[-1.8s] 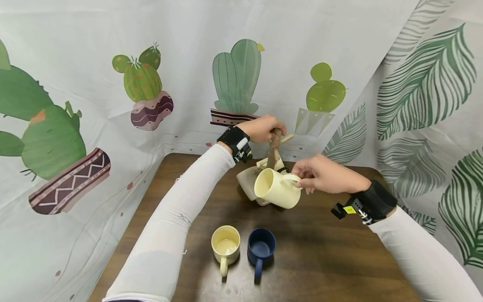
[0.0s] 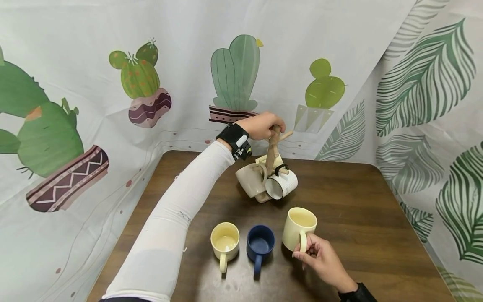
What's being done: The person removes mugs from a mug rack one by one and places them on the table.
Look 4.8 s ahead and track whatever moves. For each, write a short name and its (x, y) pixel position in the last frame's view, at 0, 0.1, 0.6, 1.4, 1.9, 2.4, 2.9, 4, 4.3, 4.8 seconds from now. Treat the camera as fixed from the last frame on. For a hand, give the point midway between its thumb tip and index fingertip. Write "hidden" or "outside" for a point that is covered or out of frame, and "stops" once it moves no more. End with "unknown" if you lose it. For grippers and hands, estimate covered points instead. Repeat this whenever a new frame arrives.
tall pale yellow mug: (300, 229) (299, 230) (297, 236) (296, 237) (295, 240) stops
right hand: (295, 254) (294, 255) (292, 260) (290, 264) (288, 269) (287, 272) (287, 272) (295, 195) (284, 173) (275, 164)

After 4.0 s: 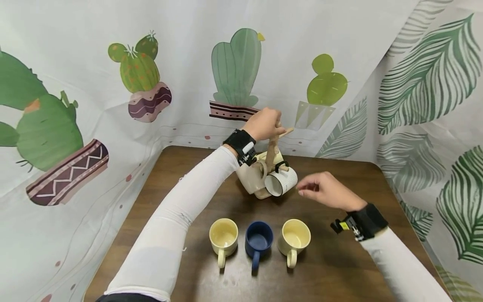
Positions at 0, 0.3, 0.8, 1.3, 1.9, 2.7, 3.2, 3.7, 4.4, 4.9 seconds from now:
white mug with black rim and handle: (281, 181) (281, 181) (281, 181) (280, 182) (280, 182) (282, 182) (284, 183) (295, 186) (317, 194) (329, 208)
right hand: (294, 192) (284, 170) (275, 161) (274, 168) (275, 170) (276, 171) (283, 171) (295, 176) (329, 189) (345, 217)

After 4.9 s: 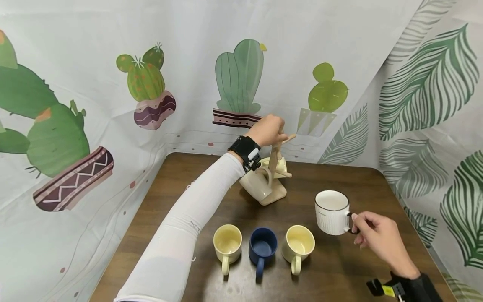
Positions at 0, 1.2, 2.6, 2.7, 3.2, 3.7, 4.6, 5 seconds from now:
white mug with black rim and handle: (333, 212) (337, 243) (335, 248) (335, 248) (332, 250) stops
pale yellow mug: (279, 167) (279, 167) (279, 167) (279, 167) (279, 167) (279, 167) (285, 183) (268, 184)
beige mug: (256, 185) (256, 185) (256, 185) (256, 185) (256, 185) (256, 185) (258, 171) (274, 164)
right hand: (349, 222) (338, 260) (333, 270) (333, 271) (355, 264) (348, 220) (302, 190) (298, 188)

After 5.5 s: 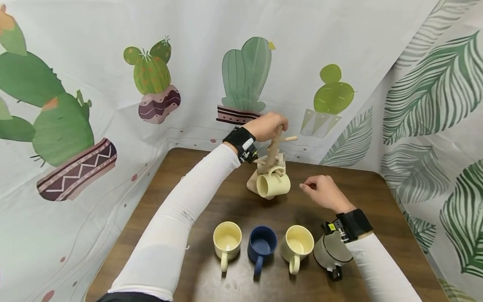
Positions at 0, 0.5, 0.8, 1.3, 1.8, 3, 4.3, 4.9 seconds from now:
pale yellow mug: (273, 185) (274, 188) (274, 188) (274, 188) (274, 188) (273, 190) (284, 194) (300, 194)
right hand: (297, 188) (294, 188) (291, 188) (287, 183) (276, 172) (270, 175) (284, 180) (308, 185)

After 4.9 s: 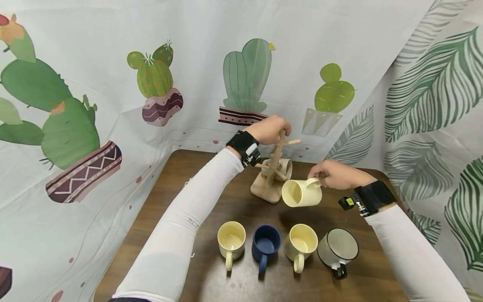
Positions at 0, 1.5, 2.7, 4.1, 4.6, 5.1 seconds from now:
pale yellow mug: (302, 193) (397, 216) (396, 248) (384, 256) (383, 259) hidden
right hand: (310, 183) (410, 240) (393, 269) (380, 280) (378, 285) unknown

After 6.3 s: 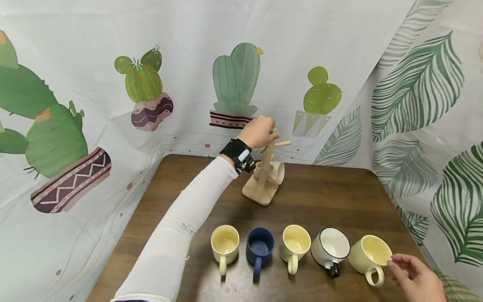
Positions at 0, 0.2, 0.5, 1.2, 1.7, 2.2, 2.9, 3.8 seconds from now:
beige mug: (274, 173) (274, 176) (274, 183) (273, 188) stops
right hand: (387, 257) (385, 251) (377, 245) (355, 223) (322, 191) (285, 168) (269, 167) (265, 172)

